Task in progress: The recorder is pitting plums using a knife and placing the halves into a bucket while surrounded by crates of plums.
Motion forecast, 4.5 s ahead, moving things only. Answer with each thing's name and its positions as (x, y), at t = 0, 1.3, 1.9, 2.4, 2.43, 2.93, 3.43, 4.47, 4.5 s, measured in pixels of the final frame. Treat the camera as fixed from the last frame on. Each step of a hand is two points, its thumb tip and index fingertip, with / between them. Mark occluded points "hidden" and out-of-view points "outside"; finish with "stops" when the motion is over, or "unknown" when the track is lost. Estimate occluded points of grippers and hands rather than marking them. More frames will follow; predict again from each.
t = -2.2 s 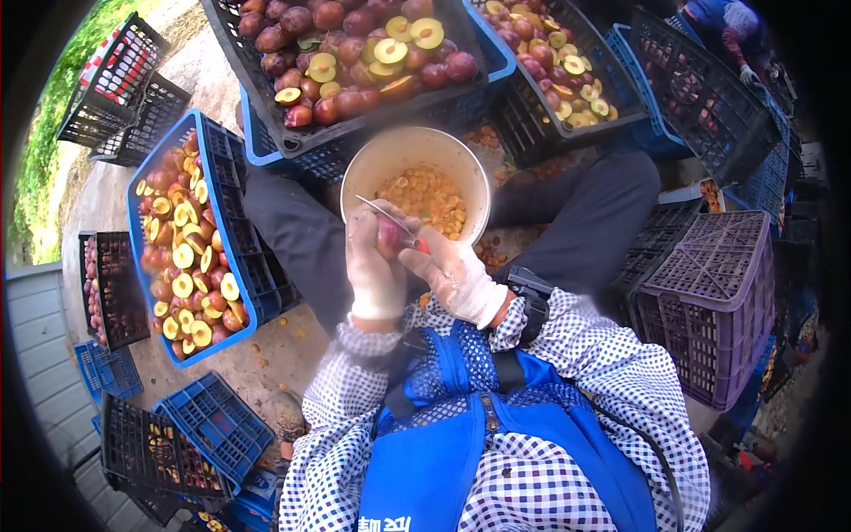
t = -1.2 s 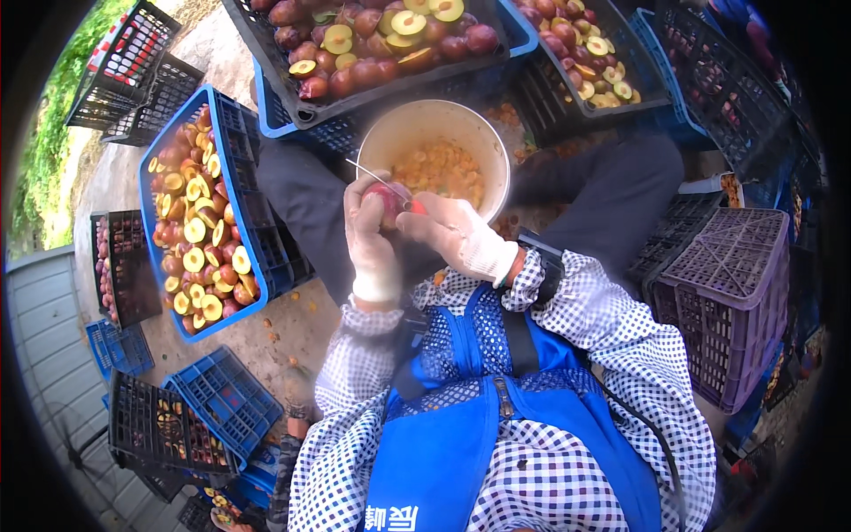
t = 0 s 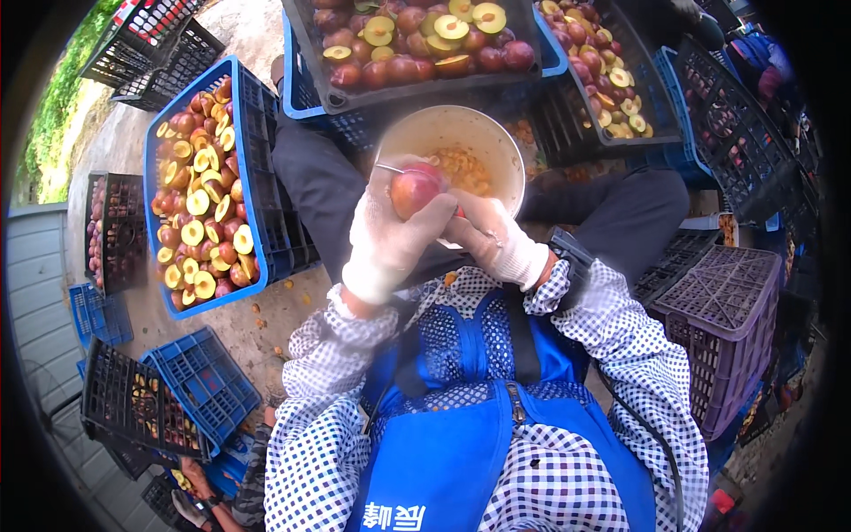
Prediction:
red-handled curved knife: (432, 194) (462, 213) (541, 190) (482, 88) (483, 88) (453, 122) (468, 123) (495, 173) (500, 173)
red-yellow plum: (416, 192) (435, 198) (392, 212) (443, 162) (444, 162) (457, 188) (465, 190) hidden hidden
left hand: (440, 197)/(429, 166) (467, 232)/(454, 186) (420, 236)/(408, 185) (452, 166)/(430, 112) (455, 165)/(432, 115) (423, 138)/(445, 124) (445, 165)/(470, 160) (389, 41)/(362, 25) (397, 42)/(372, 21)
right hand: (440, 227)/(430, 209) (462, 241)/(452, 238) (538, 215)/(533, 221) (448, 117)/(449, 129) (451, 118)/(453, 129) (445, 139)/(462, 144) (450, 148)/(455, 145) (485, 185)/(480, 192) (488, 184)/(481, 191)

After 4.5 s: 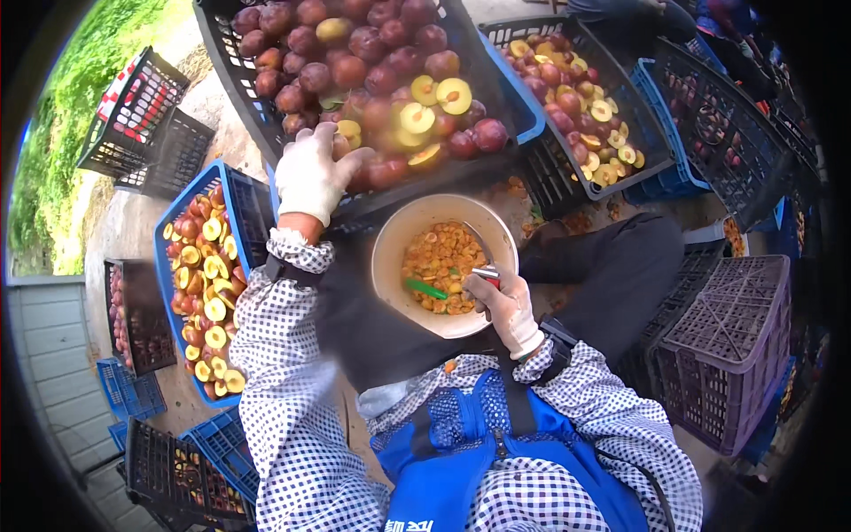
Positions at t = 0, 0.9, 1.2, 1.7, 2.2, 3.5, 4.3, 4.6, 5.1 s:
red-handled curved knife: (488, 261) (488, 271) (441, 276) (476, 229) (451, 298) (433, 293) (533, 305) (463, 316) (449, 302)
dark red plum: hidden (414, 267) (425, 314) (423, 320) (404, 308) (426, 304) (408, 314) (425, 313) (427, 308)
left hand: (365, 146)/(336, 125) (389, 255)/(413, 237) (431, 323)/(427, 273) (408, 311)/(435, 295) (358, 293)/(416, 281) (415, 286)/(428, 300) (405, 322)/(422, 278) (395, 323)/(441, 289) (426, 320)/(438, 283)
right hand: (476, 276)/(473, 280) (486, 284)/(474, 282) (453, 306)/(457, 290) (476, 260)/(484, 249) (455, 322)/(465, 318) (435, 320)/(448, 314) (534, 335)/(517, 342) (470, 341)/(483, 336) (455, 330)/(468, 323)

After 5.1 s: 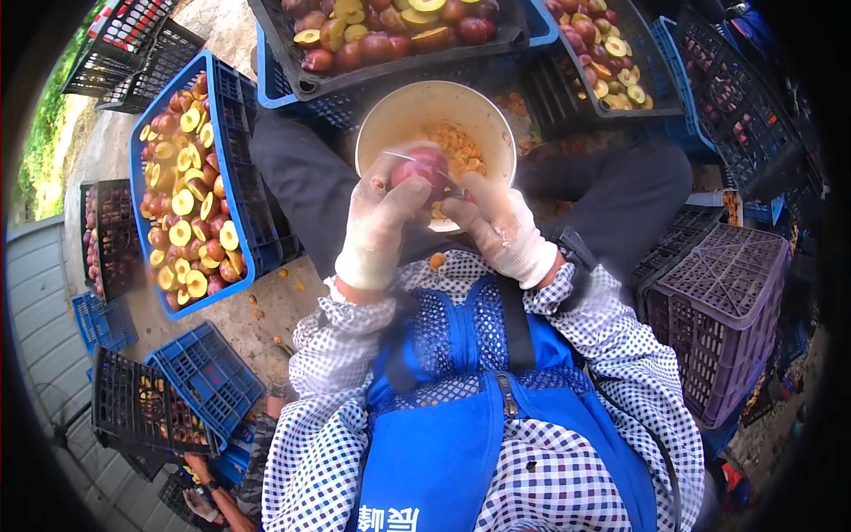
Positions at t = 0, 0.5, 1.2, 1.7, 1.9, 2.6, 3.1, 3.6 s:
red-handled curved knife: (444, 178) (419, 157) (432, 168) (443, 190) (447, 178) (445, 70) (436, 90) (445, 84)
dark red plum: (420, 173) (419, 167) (419, 168) (411, 170) (397, 173) (420, 142) (429, 152) (440, 152)
left hand: (420, 180)/(434, 153) (430, 171)/(431, 149) (436, 180)/(446, 156) (437, 183)/(426, 156) (417, 188)/(396, 155) (420, 134)/(416, 93) (420, 143)/(427, 109) (430, 126)/(435, 97)
right hand: (448, 209)/(462, 206) (438, 202)/(433, 181) (439, 201)/(429, 185) (435, 210)/(437, 200) (461, 204)/(470, 202) (414, 96)/(410, 108) (407, 122)/(425, 124) (428, 102)/(423, 119)

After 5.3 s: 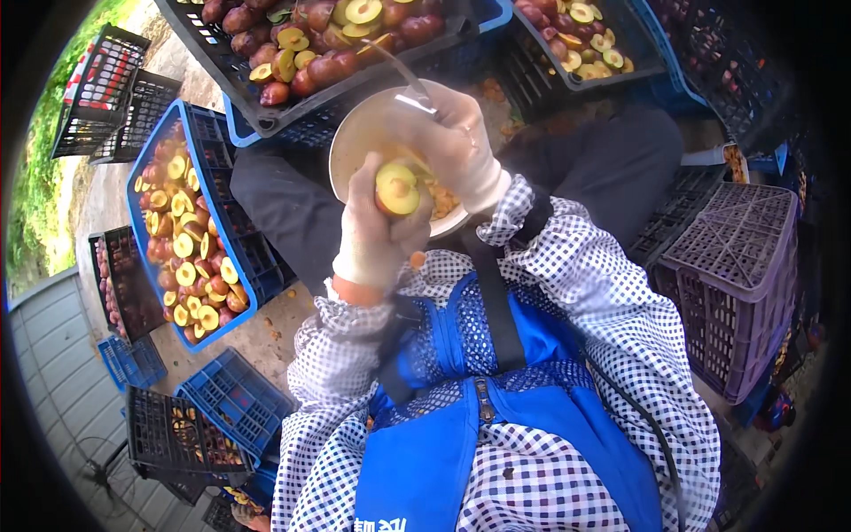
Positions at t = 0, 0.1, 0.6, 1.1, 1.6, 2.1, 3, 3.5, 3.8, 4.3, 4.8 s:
red-handled curved knife: (416, 89) (436, 83) (427, 103) (458, 145) (470, 157) (459, 161) (402, 175) (405, 171) (407, 181) (407, 178) (395, 184)
dark red plum: (399, 185) (411, 174) (266, 224) hidden hidden hidden hidden hidden hidden hidden hidden
red-purple plum: hidden hidden hidden hidden hidden hidden (392, 182) (395, 188) (393, 173) (366, 169) (366, 185)
left hand: (369, 161)/(421, 176) (378, 162)/(425, 165) (259, 219)/(268, 213) (212, 235)/(207, 249) (294, 28)/(279, 21) outside/(234, 1) (333, 152)/(408, 153) (379, 161)/(399, 171) (360, 159)/(397, 150) (337, 182)/(369, 129) (361, 188)/(387, 156)
right hand: (387, 132)/(393, 128) (406, 113)/(401, 113) (403, 123)/(408, 135) (440, 154)/(437, 165) (454, 164)/(446, 186) (442, 173)/(439, 187) (411, 204)/(442, 194) (407, 202)/(428, 196) (433, 192)/(444, 179) (415, 207)/(435, 206) (399, 218)/(409, 205)

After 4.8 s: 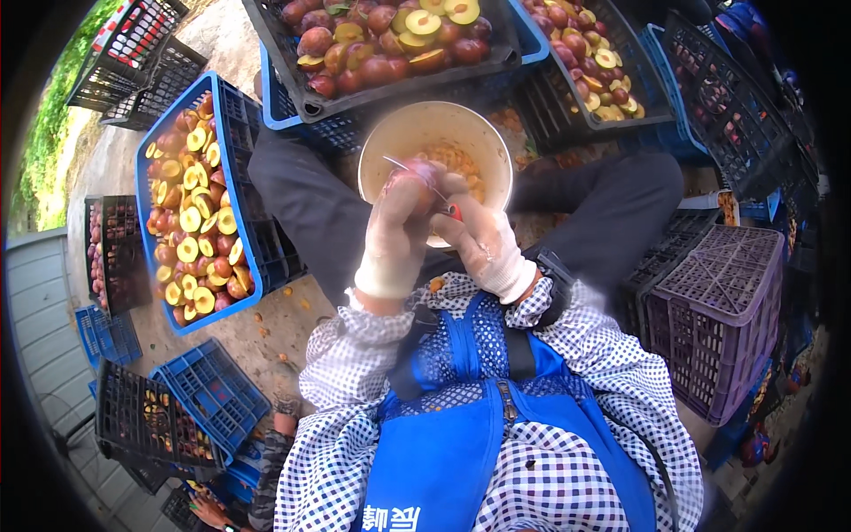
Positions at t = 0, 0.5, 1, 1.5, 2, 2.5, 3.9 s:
red-handled curved knife: (435, 192) (442, 189) (436, 194) (479, 214) (438, 75) (483, 77) (509, 152)
red-purple plum: (416, 185) (425, 186) (418, 180) (344, 160) (411, 153) (431, 156) hidden
left hand: (417, 185)/(436, 163) (448, 194)/(439, 167) (443, 192)/(438, 167) (384, 183)/(366, 132) (418, 148)/(400, 105) (388, 144)/(445, 143) (351, 58)/(325, 38)
right hand: (435, 224)/(443, 214) (441, 217)/(430, 206) (434, 223)/(424, 210) (488, 228)/(486, 227) (405, 111)/(408, 114) (442, 109)/(441, 117) (507, 154)/(500, 166)

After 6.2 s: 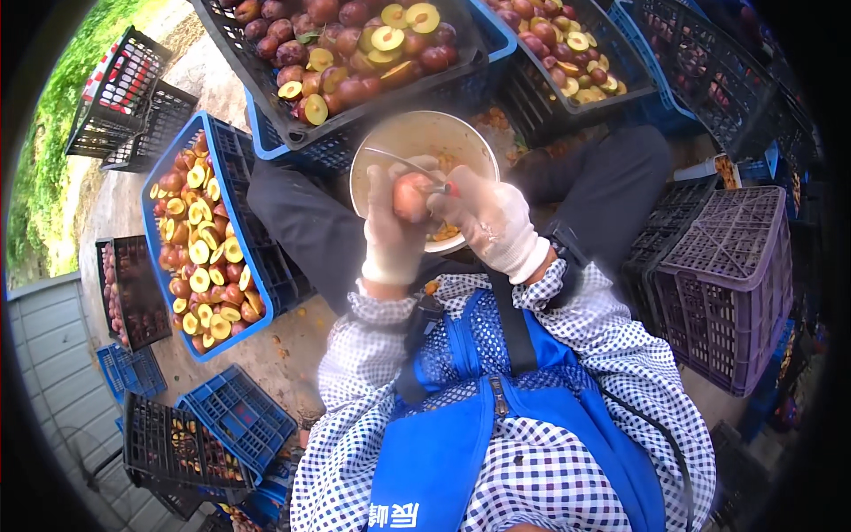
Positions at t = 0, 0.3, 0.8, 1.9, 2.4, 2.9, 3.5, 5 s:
red-handled curved knife: (431, 177) (422, 199) (417, 185) (406, 198) (407, 198) (411, 198) (435, 208) (443, 125)
orange-red plum: (414, 197) (416, 210) (409, 201) (381, 192) (382, 191) (391, 190) (395, 207) (418, 185)
left hand: (407, 173)/(422, 165) (401, 188)/(428, 189) (387, 178)/(418, 184) (352, 186)/(382, 165) (394, 186)/(398, 165) (412, 191)/(406, 171) (421, 227)/(403, 191) (413, 178)/(408, 157)
right hand: (435, 203)/(456, 199) (436, 222)/(449, 210) (435, 208)/(439, 197) (404, 228)/(413, 210) (412, 220)/(408, 201) (414, 222)/(399, 206) (443, 233)/(444, 230) (414, 164)/(423, 157)

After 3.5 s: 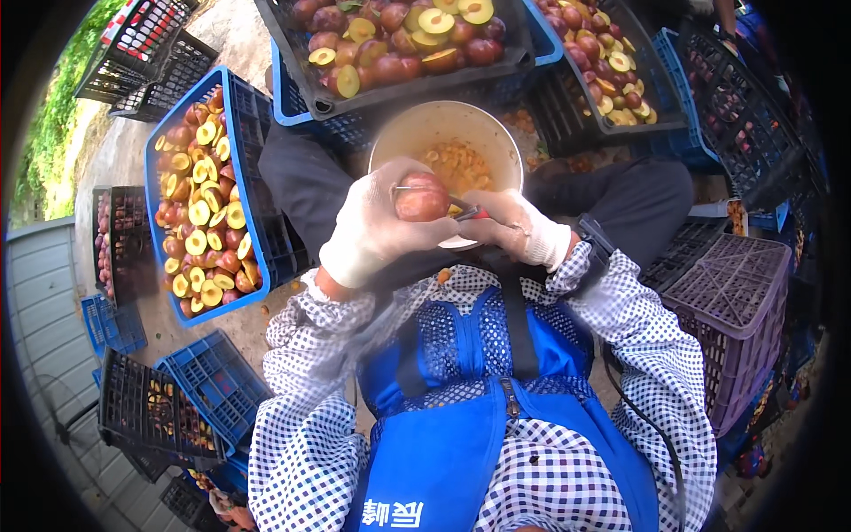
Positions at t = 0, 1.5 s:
red-handled curved knife: (460, 205) (485, 122)
orange-red plum: (422, 198) (450, 180)
left hand: (447, 224)/(432, 183) (449, 172)/(442, 147)
right hand: (465, 232)/(465, 229) (449, 157)/(459, 152)

